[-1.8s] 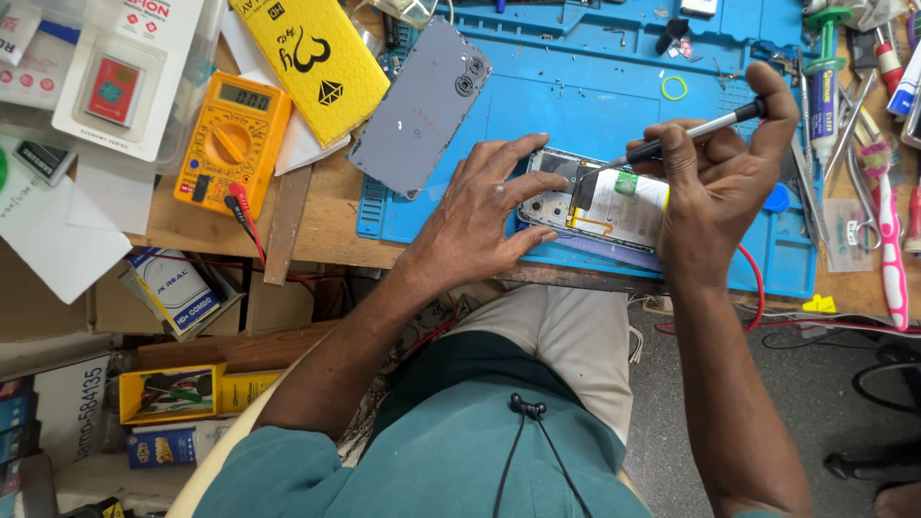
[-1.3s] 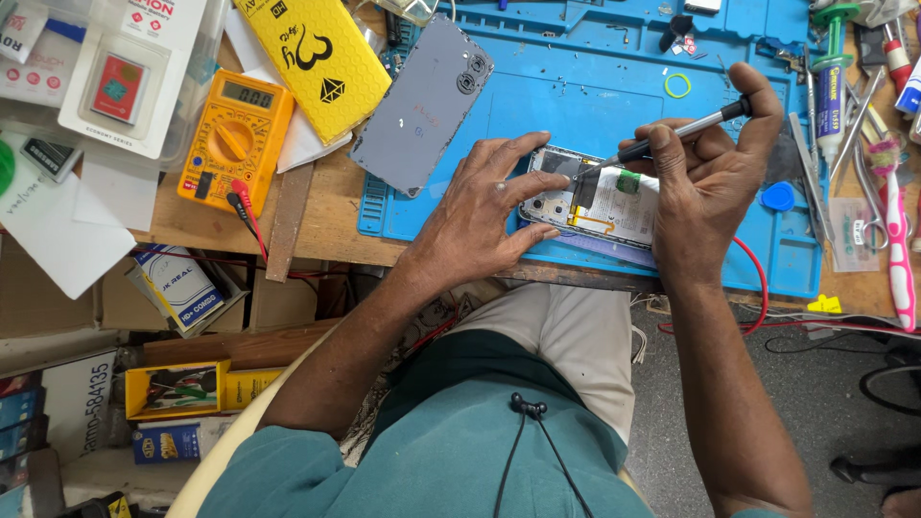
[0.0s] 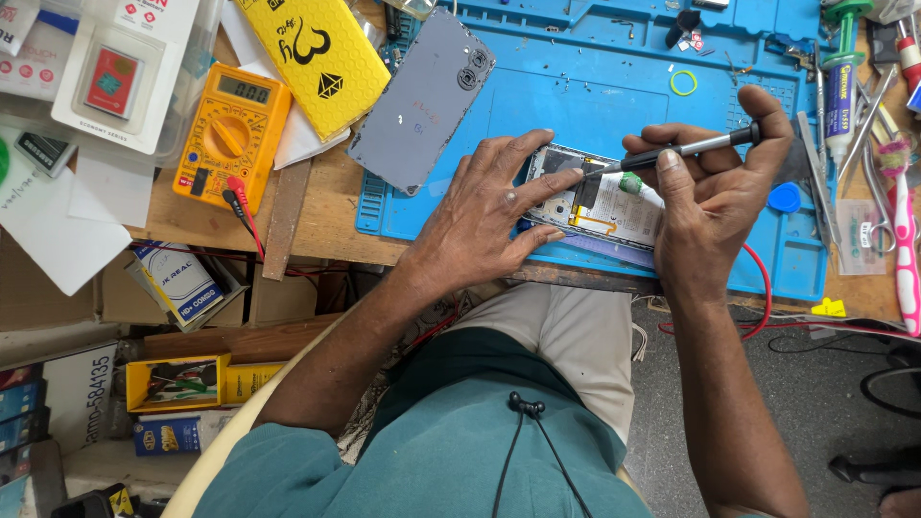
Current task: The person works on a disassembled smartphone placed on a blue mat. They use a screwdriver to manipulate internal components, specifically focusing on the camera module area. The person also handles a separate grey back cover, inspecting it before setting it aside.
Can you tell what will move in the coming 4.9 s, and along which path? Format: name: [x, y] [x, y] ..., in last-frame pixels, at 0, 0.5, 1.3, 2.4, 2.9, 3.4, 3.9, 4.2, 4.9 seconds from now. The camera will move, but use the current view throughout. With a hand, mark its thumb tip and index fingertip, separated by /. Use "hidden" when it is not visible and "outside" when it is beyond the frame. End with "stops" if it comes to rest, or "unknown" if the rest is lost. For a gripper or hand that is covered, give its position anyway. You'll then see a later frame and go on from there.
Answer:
black and silver precision screwdriver: [676, 152] [676, 160] [634, 143] [613, 148] [625, 140] [628, 134] [667, 115] [680, 36] [694, 92]
right hand: [667, 155]/[745, 101] [665, 162]/[745, 121] [590, 149]/[636, 89] [588, 161]/[617, 104] [596, 164]/[624, 103] [588, 153]/[622, 92] [636, 118]/[711, 43] [665, 42]/outside [675, 93]/[772, 29]

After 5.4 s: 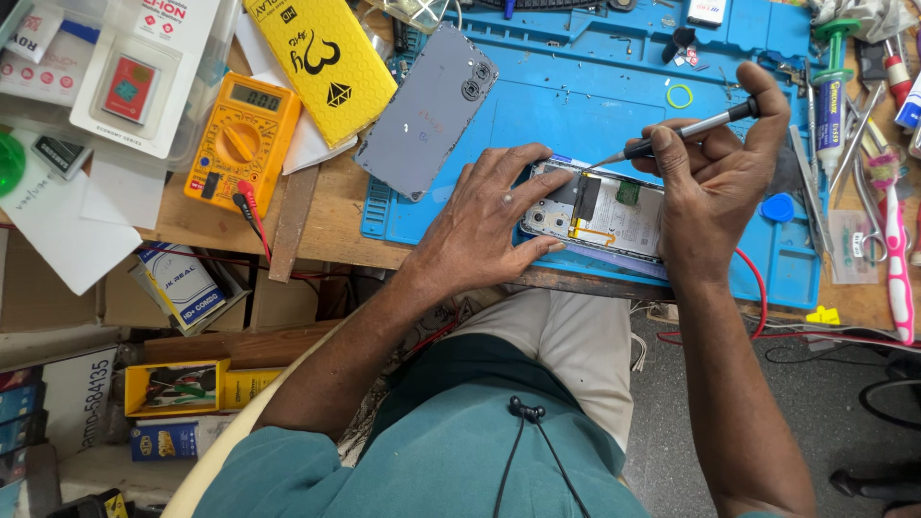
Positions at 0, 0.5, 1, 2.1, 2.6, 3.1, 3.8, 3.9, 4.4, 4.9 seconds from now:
black and silver precision screwdriver: [673, 137] [668, 139] [665, 144] [604, 135] [613, 131] [614, 121] [607, 128] [616, 124] [625, 119] [625, 126]
right hand: [655, 132]/[742, 83] [652, 141]/[733, 88] [643, 146]/[726, 102] [590, 147]/[605, 86] [589, 137]/[622, 79] [593, 139]/[618, 80] [590, 146]/[616, 88] [579, 129]/[625, 60] [590, 130]/[638, 63] [592, 135]/[641, 71]

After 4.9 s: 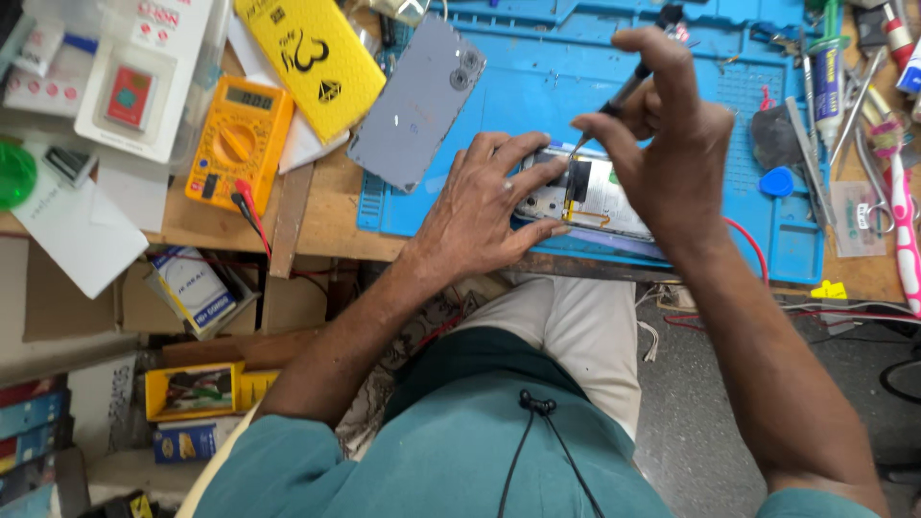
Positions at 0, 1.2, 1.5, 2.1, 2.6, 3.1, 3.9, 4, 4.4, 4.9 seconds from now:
black and silver precision screwdriver: [612, 105] [684, 18] [648, 15] [648, 13] [787, 124] [743, 155] [741, 157] [740, 157] [746, 165] [733, 172]
left hand: [559, 233]/[558, 163] [552, 228]/[554, 154] [555, 231]/[551, 150] [551, 229]/[557, 145] [551, 241]/[562, 153] [618, 284]/[640, 205] [620, 273]/[651, 192] [620, 274]/[648, 193] [614, 272]/[645, 195] [623, 283]/[649, 189]
right hand: [579, 117]/[623, 47] [660, 33]/outside [629, 19]/outside [630, 13]/outside [768, 111]/[874, 63] [716, 150]/[794, 105] [713, 152]/[791, 108] [711, 152]/[793, 109] [714, 164]/[816, 116] [683, 170]/[762, 125]

